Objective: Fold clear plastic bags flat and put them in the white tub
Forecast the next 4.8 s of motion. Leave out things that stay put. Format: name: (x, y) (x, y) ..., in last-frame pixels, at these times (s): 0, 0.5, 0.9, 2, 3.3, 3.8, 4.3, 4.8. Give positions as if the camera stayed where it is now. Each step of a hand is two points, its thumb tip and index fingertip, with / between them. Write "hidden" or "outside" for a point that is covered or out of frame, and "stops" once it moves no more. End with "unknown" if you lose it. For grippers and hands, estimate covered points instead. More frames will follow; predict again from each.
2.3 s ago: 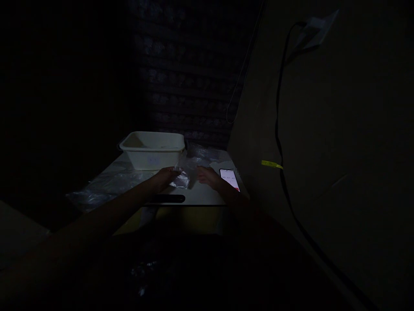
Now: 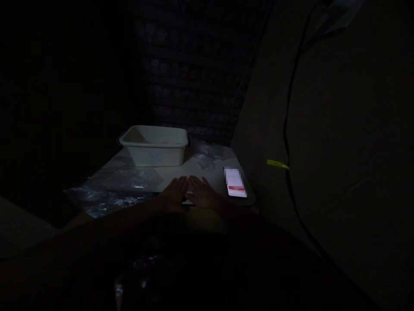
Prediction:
small folded clear plastic bag: (188, 189) (188, 190) (192, 189) (191, 178) (170, 144) stops
right hand: (186, 196)/(187, 181) (185, 196)/(186, 181) (193, 190)/(192, 175) (195, 180)/(195, 181) (181, 143)/(179, 138) (210, 164)/(207, 163) (198, 166)/(197, 166) (159, 183)/(162, 184)

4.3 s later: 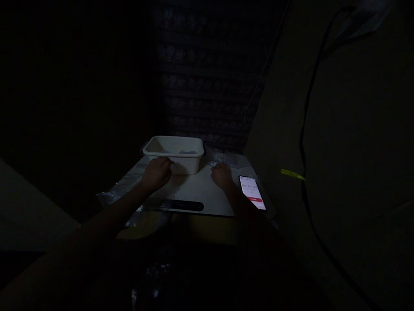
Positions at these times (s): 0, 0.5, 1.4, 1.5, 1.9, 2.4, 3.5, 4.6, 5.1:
large clear plastic bag: hidden (155, 189) (152, 193) (152, 194) (150, 196) (168, 186) (200, 182) (207, 189) (205, 190)
right hand: (213, 174)/(212, 174) (176, 190)/(179, 191) (162, 202)/(163, 197) (164, 198)/(165, 196) (158, 200)/(158, 197) (183, 174)/(180, 175) (215, 176)/(213, 165) (225, 168)/(225, 174) (226, 173)/(225, 177)

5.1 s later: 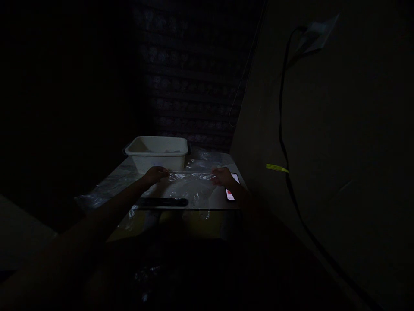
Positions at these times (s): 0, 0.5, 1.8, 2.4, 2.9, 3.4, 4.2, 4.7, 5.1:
large clear plastic bag: (191, 187) (190, 184) (186, 185) (183, 161) (184, 184) (186, 188) stops
left hand: (170, 174)/(168, 176) (170, 171)/(169, 173) (161, 178)/(164, 177) (155, 159)/(157, 159) (167, 180)/(171, 173) unknown

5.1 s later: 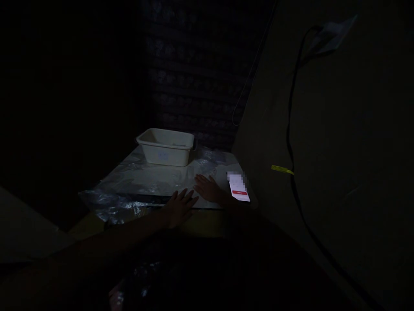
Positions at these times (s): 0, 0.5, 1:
large clear plastic bag: (194, 187) (190, 186) (186, 186)
right hand: (196, 189)/(194, 180) (195, 179)/(195, 174) (184, 177)/(184, 174)

